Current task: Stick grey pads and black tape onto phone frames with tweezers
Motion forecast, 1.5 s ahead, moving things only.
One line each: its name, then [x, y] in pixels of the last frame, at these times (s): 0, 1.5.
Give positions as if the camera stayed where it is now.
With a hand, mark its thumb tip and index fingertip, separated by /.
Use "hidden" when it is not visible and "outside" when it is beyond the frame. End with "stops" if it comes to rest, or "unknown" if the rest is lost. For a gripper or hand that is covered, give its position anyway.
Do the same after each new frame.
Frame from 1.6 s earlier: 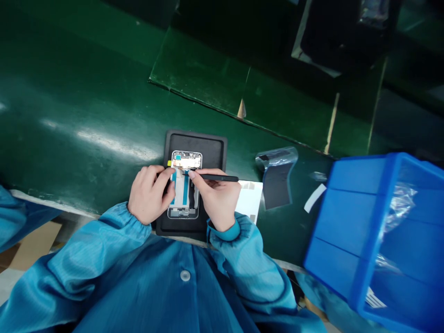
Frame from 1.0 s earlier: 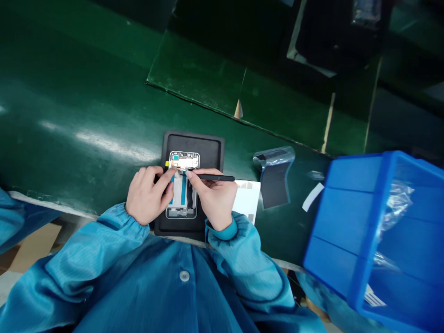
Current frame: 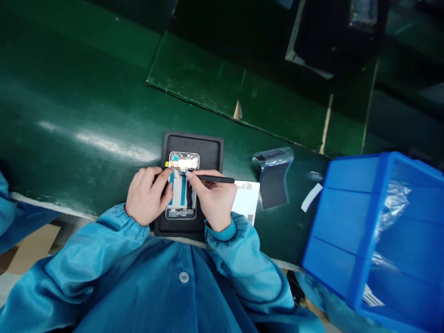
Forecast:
black tweezers: [210, 179] [244, 222]
left hand: [170, 183]/[173, 168] [156, 174]/[153, 159]
right hand: [188, 172]/[191, 172] [221, 214]/[223, 211]

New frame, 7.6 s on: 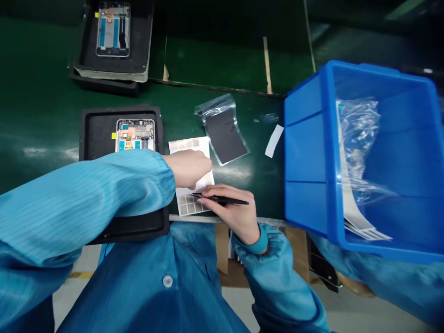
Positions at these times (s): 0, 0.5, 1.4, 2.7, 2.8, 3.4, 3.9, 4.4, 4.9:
black tweezers: [221, 199] [222, 198] [251, 198] [160, 136] [156, 134] [151, 134] stops
black tray with phone frame: [125, 166] [125, 166] [125, 166] [136, 176] [136, 176] [128, 180] stops
small grey pad: hidden hidden [197, 200] [123, 151] [121, 149] [118, 147] stops
left hand: [189, 184]/[196, 177] [189, 184]/[196, 177] [200, 171]/[199, 175] [136, 198]/[135, 194] [137, 198]/[134, 194] [112, 166]/[110, 156] [112, 166]/[111, 157] [112, 165]/[115, 153] [113, 166]/[115, 153]
right hand: [199, 198]/[201, 196] [199, 199]/[202, 197] [217, 199]/[226, 196] [134, 137]/[144, 138] [131, 136]/[140, 138] [127, 138]/[135, 139] stops

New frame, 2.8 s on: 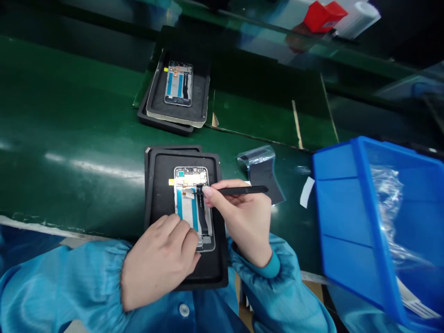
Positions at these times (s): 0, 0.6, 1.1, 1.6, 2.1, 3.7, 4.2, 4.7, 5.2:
black tweezers: [232, 191] [227, 189] [226, 191] [227, 189] [226, 190] hidden hidden hidden [373, 229]
left hand: [197, 246]/[191, 240] [173, 208]/[174, 198] [174, 208]/[174, 198] [174, 207]/[177, 195] [174, 207]/[176, 194] [179, 211]/[188, 193] [172, 216]/[182, 198] [263, 175]/[261, 157] [261, 162]/[264, 157]

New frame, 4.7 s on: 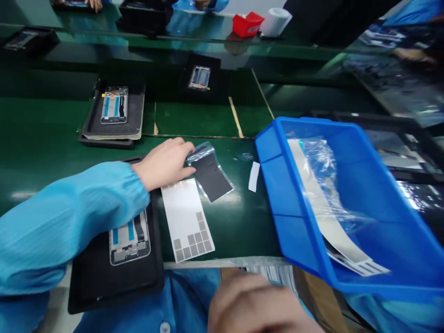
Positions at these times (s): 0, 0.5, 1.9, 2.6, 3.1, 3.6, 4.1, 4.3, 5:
black tweezers: hidden [265, 197] [216, 170] [140, 173] [141, 175] [144, 175] [163, 178] [182, 200] hidden
black tray with phone frame: [118, 240] [118, 240] [118, 240] [118, 240] [118, 240] [118, 240] [118, 240] [118, 226] [15, 186]
left hand: [191, 170]/[190, 154] [195, 159]/[197, 154] [159, 154]/[158, 144] [108, 200]/[116, 192] [109, 201]/[116, 192] [109, 202]/[117, 191] [109, 210]/[120, 193] [101, 202]/[97, 183] outside

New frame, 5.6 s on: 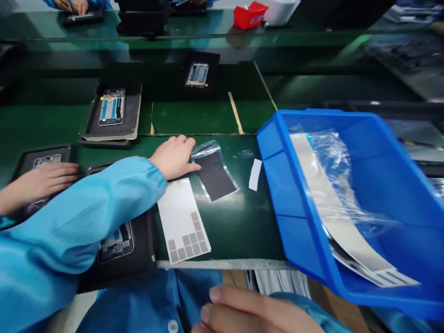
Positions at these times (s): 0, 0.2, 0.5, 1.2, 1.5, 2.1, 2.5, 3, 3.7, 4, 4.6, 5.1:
black tweezers: hidden hidden [293, 201] [281, 186] [280, 186] [229, 176] [132, 182] [123, 183] [123, 184] [123, 184] [206, 196] [196, 245]
stack of black trays with phone frame: [118, 231] [118, 231] [118, 231] [118, 231] [118, 231] [118, 231] [118, 218] stops
black tape sheet on clear backing: [214, 172] [217, 172] [215, 176] [221, 190] [220, 190] [214, 182] stops
left hand: [196, 165]/[191, 148] [210, 163]/[205, 140] [222, 157]/[221, 154] [233, 171]/[230, 175] [232, 171]/[229, 175] [159, 151]/[165, 141] [96, 202]/[101, 193] [98, 205]/[102, 194] [98, 206]/[103, 194] [101, 208]/[107, 196] [81, 186]/[89, 171] [168, 211]/[175, 209]

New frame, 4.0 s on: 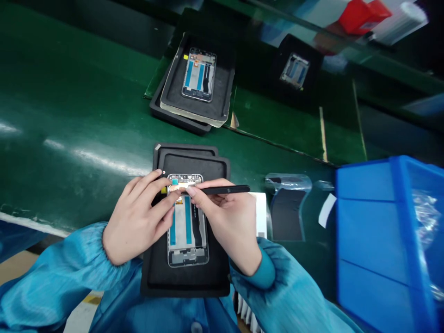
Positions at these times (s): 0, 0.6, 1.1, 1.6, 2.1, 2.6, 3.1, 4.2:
black tweezers: [218, 190] [355, 251] [287, 286] [284, 287] [348, 311] [314, 289] [269, 262] [223, 204]
small grey pad: hidden hidden [250, 268] [250, 268] [273, 277] [221, 263] hidden [178, 202]
left hand: [169, 205]/[179, 192] [174, 178]/[186, 160] [234, 226]/[241, 225] [230, 226]/[240, 223] [246, 229]/[251, 226] [218, 254]/[219, 262] [186, 228]/[190, 222] [159, 208]/[166, 197]
right hand: [188, 186]/[194, 188] [304, 226]/[312, 223] [257, 276]/[261, 275] [253, 276]/[260, 274] [289, 286]/[308, 291] [255, 270]/[277, 270] [219, 245]/[231, 243] [191, 197]/[196, 199]

